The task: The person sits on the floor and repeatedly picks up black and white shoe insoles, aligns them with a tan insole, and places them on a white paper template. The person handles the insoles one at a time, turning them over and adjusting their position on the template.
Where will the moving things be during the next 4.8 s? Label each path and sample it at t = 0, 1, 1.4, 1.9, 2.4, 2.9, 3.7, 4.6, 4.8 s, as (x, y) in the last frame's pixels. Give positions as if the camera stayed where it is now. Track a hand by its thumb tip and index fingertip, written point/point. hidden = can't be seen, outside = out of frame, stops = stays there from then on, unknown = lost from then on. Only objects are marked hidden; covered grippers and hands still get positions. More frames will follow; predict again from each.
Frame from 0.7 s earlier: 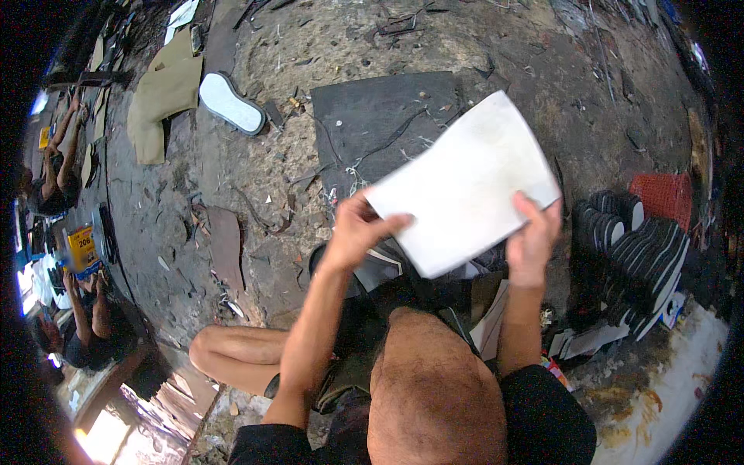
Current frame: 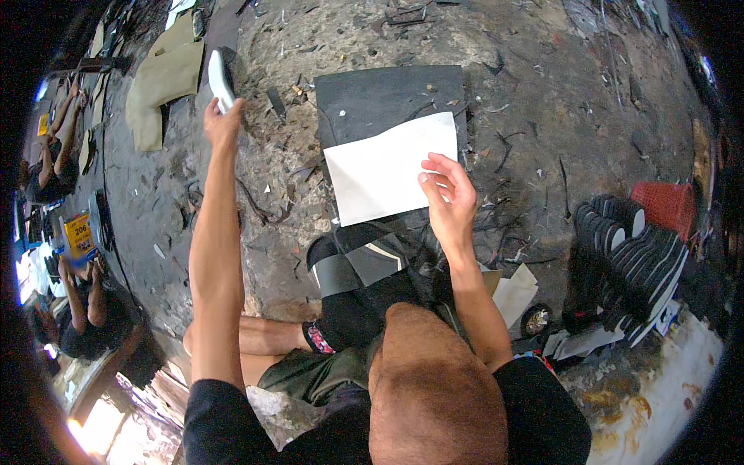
tan sheet with white backing: (389, 170) (427, 164) (402, 172) (406, 186) (406, 186) (406, 186) (404, 221) (344, 209) (324, 215)
black insole with white pad: (221, 80) (527, 154) (507, 145) (403, 148) (404, 150) (401, 150) (387, 168) hidden hidden
left hand: (241, 103)/(218, 99) (420, 206)/(419, 179) (360, 165)/(339, 152) (355, 167)/(344, 159) (349, 169)/(340, 161) (347, 168)/(337, 162) (316, 174)/(322, 155) (260, 152)/(294, 142) (252, 117)/(277, 130)
right hand: (424, 176)/(434, 154) (581, 175)/(602, 188) (565, 158)/(583, 164) (470, 134)/(480, 117) (462, 138)/(471, 125) (459, 137)/(466, 126) (420, 210)/(419, 156) (369, 312)/(351, 264) (355, 215)/(358, 144)

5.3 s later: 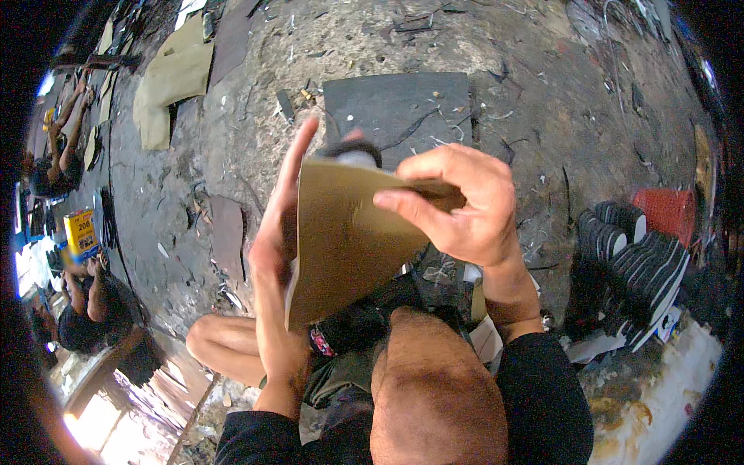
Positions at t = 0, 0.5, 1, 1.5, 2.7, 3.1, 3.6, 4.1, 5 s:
tan sheet with white backing: (352, 232) (346, 255) (362, 230) (367, 236) (364, 233) (385, 227) (409, 137) (409, 137) (413, 142)
left hand: (259, 217)/(322, 123) (339, 218)/(308, 169) (349, 234)/(327, 194) (354, 256)/(334, 220) (336, 182)/(330, 177) (338, 175)/(345, 166) (346, 180)/(343, 175) (365, 174)/(362, 145) (339, 198)/(316, 171)
right hand: (380, 201)/(399, 185) (371, 227)/(378, 221) (380, 193)/(393, 184) (379, 194)/(393, 182) (361, 183)/(357, 167) (385, 171)/(370, 124) (438, 69)/(452, 34) (381, 175)/(376, 146) (510, 174)/(503, 159)

